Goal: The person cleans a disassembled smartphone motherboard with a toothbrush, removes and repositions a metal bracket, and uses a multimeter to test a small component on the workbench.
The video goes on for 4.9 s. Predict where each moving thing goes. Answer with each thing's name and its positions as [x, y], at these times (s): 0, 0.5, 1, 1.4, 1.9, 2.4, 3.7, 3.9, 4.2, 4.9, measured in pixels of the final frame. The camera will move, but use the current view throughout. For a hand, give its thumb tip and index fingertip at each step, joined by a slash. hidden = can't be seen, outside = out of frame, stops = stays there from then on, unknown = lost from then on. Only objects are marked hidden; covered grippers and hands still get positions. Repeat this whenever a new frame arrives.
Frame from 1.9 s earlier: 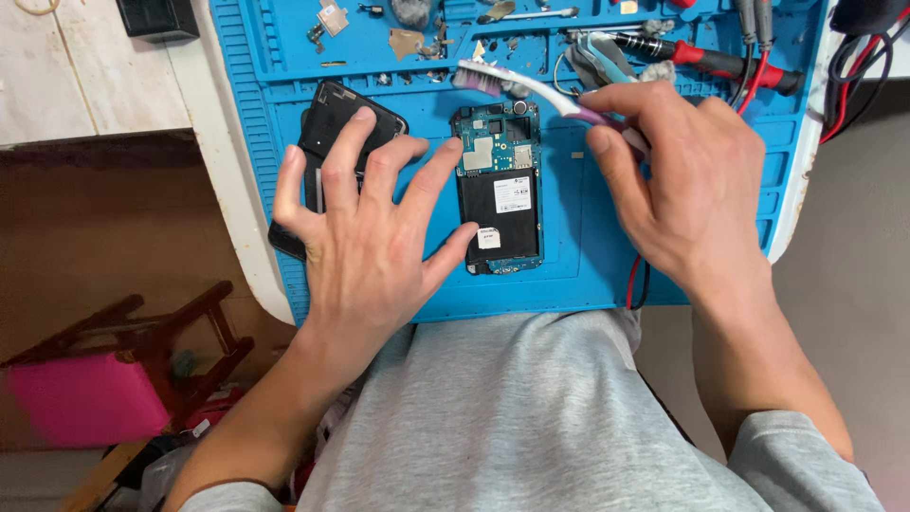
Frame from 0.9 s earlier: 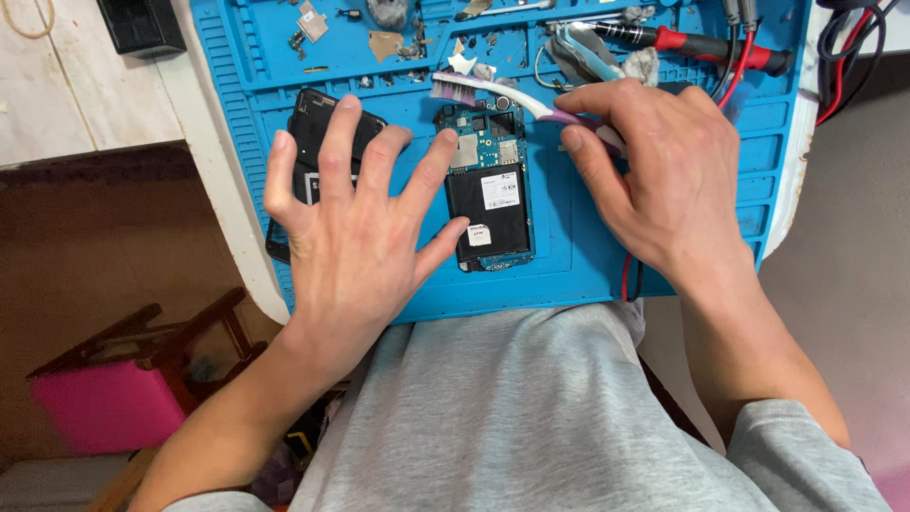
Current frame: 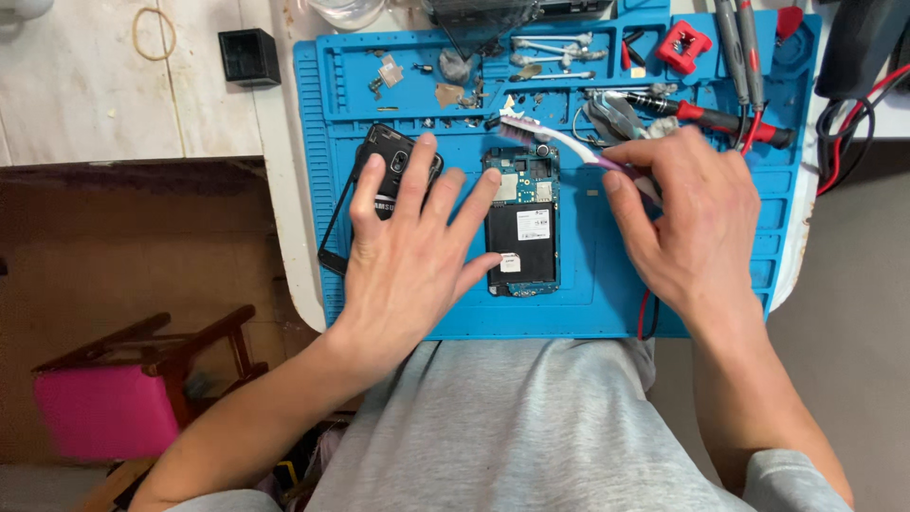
purple and white toothbrush: [590, 156] [654, 150] [649, 157] [640, 159] [624, 180] [610, 180] stops
blue phone motherboard: [522, 182] [522, 182] [522, 182] [522, 182] [522, 182] [522, 182] [518, 181] [517, 180] [518, 178] [490, 182]
left hand: [499, 257]/[492, 170] [504, 253]/[492, 170] [505, 251]/[492, 178] [509, 230]/[495, 186] [502, 223]/[492, 186] [502, 246]/[494, 191] unknown
right hand: [611, 171]/[608, 158] [662, 169]/[672, 153] [650, 165]/[665, 153] [645, 172]/[652, 164] [624, 177]/[641, 172] [599, 193]/[611, 186] [556, 235]/[576, 184] [562, 234]/[580, 186] [554, 250]/[567, 201] [507, 317]/[501, 263]

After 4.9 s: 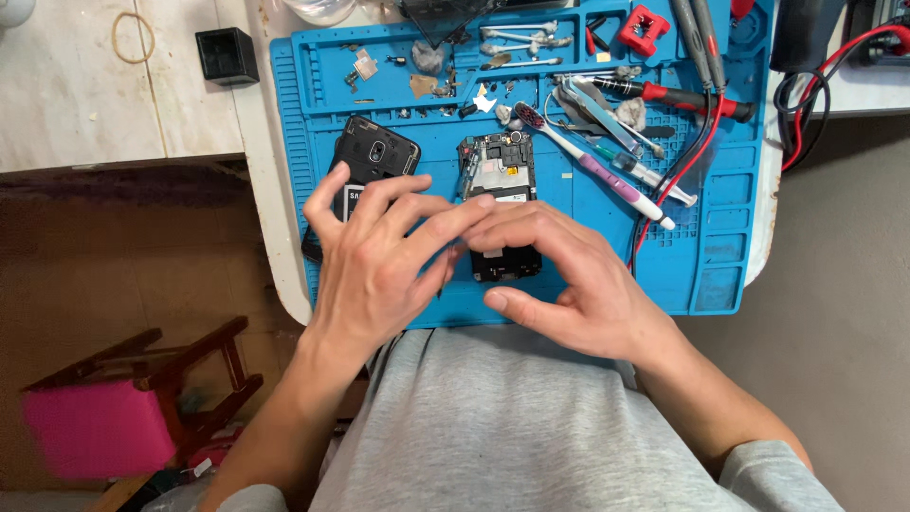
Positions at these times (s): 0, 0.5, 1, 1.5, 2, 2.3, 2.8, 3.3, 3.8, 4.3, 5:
blue phone motherboard: [468, 171] [464, 174] [471, 174] [479, 175] [476, 179] [483, 181] [466, 183] stops
black phone chassis with white labels: [503, 199] [502, 210] [498, 213] [498, 213] [487, 215] [498, 223] [491, 224] [502, 224] [505, 214] [508, 212] [516, 206]
left hand: [453, 230]/[481, 192] [459, 218]/[469, 204] [469, 224]/[503, 198] [477, 234]/[497, 200] [497, 285]/[485, 224] [513, 313]/[495, 234] [456, 298]/[466, 211] [438, 232]/[438, 200] [430, 216]/[428, 198] [448, 195]/[448, 162] [433, 171]/[447, 159]
right hand: [488, 298]/[481, 246] [529, 233]/[556, 161] [553, 229]/[563, 157] [559, 237]/[556, 166] [553, 219]/[542, 168] [533, 242]/[523, 179] [499, 247]/[512, 178] [518, 241]/[533, 153] [524, 239]/[552, 164] [521, 239]/[530, 185] [551, 214]/[569, 165]

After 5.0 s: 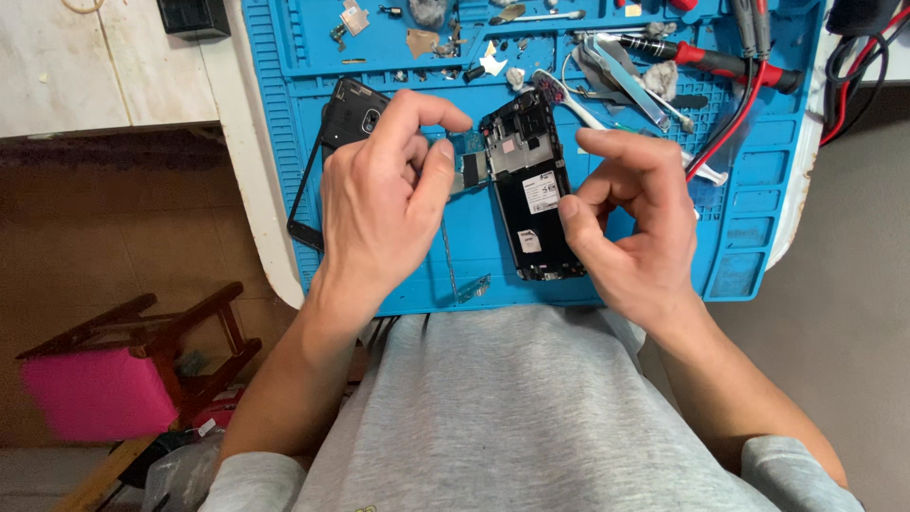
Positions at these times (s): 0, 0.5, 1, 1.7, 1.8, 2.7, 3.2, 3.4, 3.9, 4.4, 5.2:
blue phone motherboard: [466, 161] [455, 155] [463, 158] [459, 157] [458, 158] [455, 151] [450, 141] [456, 137] [445, 146] [435, 137] [450, 148]
black phone chassis with white labels: [532, 188] [544, 177] [552, 179] [542, 169] [542, 169] [566, 167] [556, 167] [560, 164] [561, 164] [540, 165] [525, 182]
left hand: [437, 145]/[453, 131] [427, 142]/[443, 125] [430, 151]/[434, 131] [430, 147]/[442, 129] [432, 145]/[444, 127] [410, 150]/[424, 120] [403, 139]/[405, 91] [409, 141]/[412, 91] [405, 145]/[405, 110] [388, 144]/[387, 101] [413, 145]/[424, 123]
right hand: [570, 195]/[594, 140] [588, 178]/[614, 128] [599, 181]/[635, 133] [593, 174]/[613, 133] [597, 169]/[618, 129] [633, 174]/[664, 129] [616, 181]/[659, 133] [624, 193]/[676, 152] [641, 216]/[724, 194] [590, 228]/[621, 138] [562, 220]/[564, 194]

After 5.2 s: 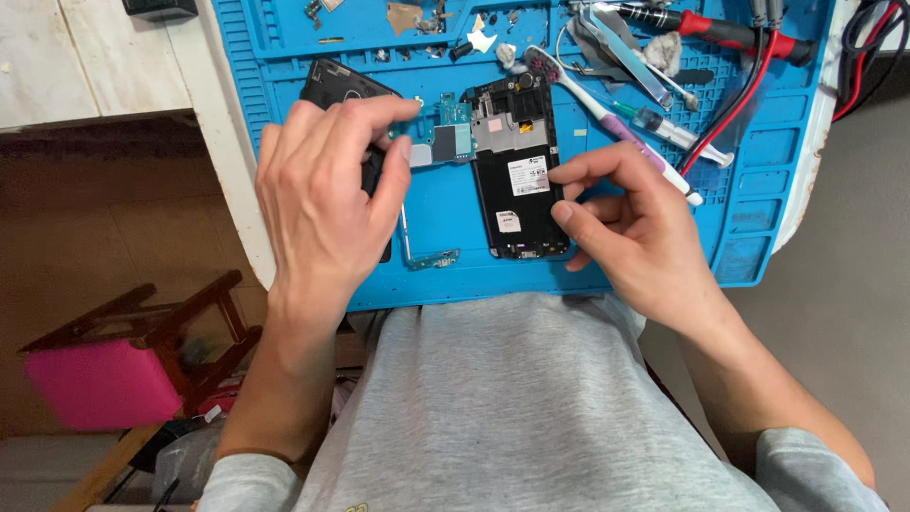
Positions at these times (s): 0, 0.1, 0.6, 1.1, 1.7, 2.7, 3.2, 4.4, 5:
blue phone motherboard: [435, 134] [438, 135] [443, 148] [445, 150] [454, 147] [452, 135] stops
black phone chassis with white labels: [516, 169] [517, 170] [520, 187] [525, 187] [531, 186] [530, 176] stops
left hand: [397, 131]/[406, 107] [402, 132]/[411, 115] [428, 149]/[419, 148] [435, 159]/[427, 158] [469, 183]/[430, 112] [435, 148]/[394, 94] [485, 191]/[459, 89] [454, 173]/[464, 81] [433, 160]/[443, 81]
right hand: [557, 208]/[560, 180] [562, 207]/[563, 177] [555, 236]/[565, 184] [568, 220]/[574, 198] [558, 213]/[563, 191] [528, 267]/[544, 192] [534, 249]/[556, 194] [534, 260]/[546, 244] [519, 263]/[552, 241]

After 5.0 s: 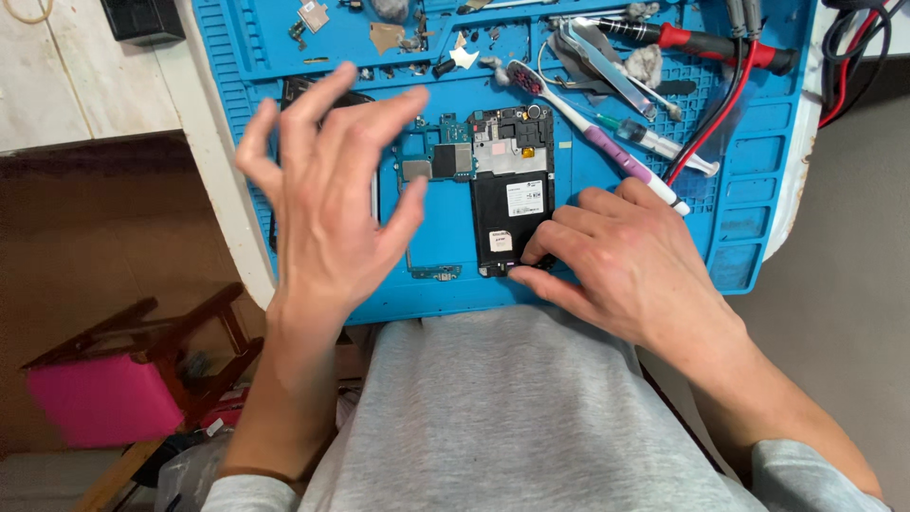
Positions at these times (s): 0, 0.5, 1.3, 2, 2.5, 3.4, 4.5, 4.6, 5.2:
black phone rear housing: [320, 142] [320, 142] [320, 142] [320, 142] [320, 142] [320, 142] [320, 142] [320, 142] [335, 181]
syringe with green tip: [664, 146] [664, 146] [664, 146] [640, 115] [701, 138] [598, 174] [569, 169] [571, 169] [581, 165]
left hand: [418, 180]/[422, 105] [358, 162]/[356, 115] [390, 265]/[385, 282] [500, 225]/[476, 233] [380, 172]/[382, 163] [390, 193]/[375, 210] [462, 212]/[447, 226] [461, 213]/[449, 227] [343, 43]/[323, 21]
right hand: [507, 279]/[539, 256] [494, 265]/[518, 249] [618, 127]/[633, 127] [631, 123]/[654, 118] [750, 68]/[792, 63] [595, 121]/[612, 106] [554, 167]/[594, 146] [556, 171]/[595, 148] [564, 174]/[591, 153]

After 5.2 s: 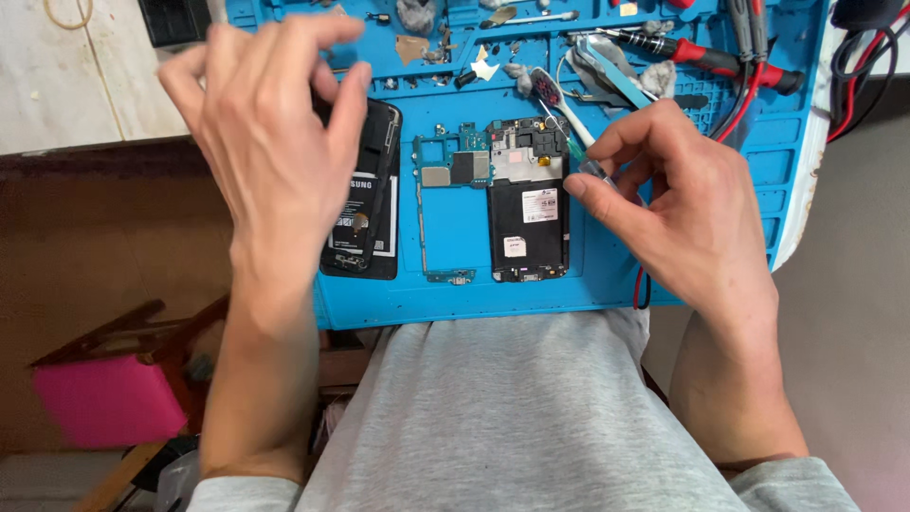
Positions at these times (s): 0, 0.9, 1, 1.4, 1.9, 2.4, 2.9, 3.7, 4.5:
black phone rear housing: [358, 185] [338, 172] stops
syringe with green tip: [597, 174] [603, 224] stops
blue-gray metal tweezers: [616, 75] [616, 75] [616, 75] [616, 82] [620, 77] [505, 175] [471, 61] [420, 46] [465, 57]
small black component: [380, 18] [380, 18] [380, 18] [380, 18] [380, 18] [380, 18] [380, 18] [380, 18] [397, 34]
left hand: [369, 55]/[353, 34] [493, 197]/[452, 218] [515, 229]/[475, 239] [489, 243]/[461, 248] [482, 234]/[464, 236] [465, 199]/[444, 172] [454, 180]/[422, 208] [454, 201]/[433, 216] [465, 219]/[445, 231]
right hand: [577, 183]/[604, 163] [635, 106]/[657, 77] [624, 97]/[659, 81] [635, 111]/[657, 87] [623, 118]/[648, 104] [525, 175]/[520, 167] [461, 67]/[466, 41] [436, 46]/[443, 44] [468, 61]/[474, 56]

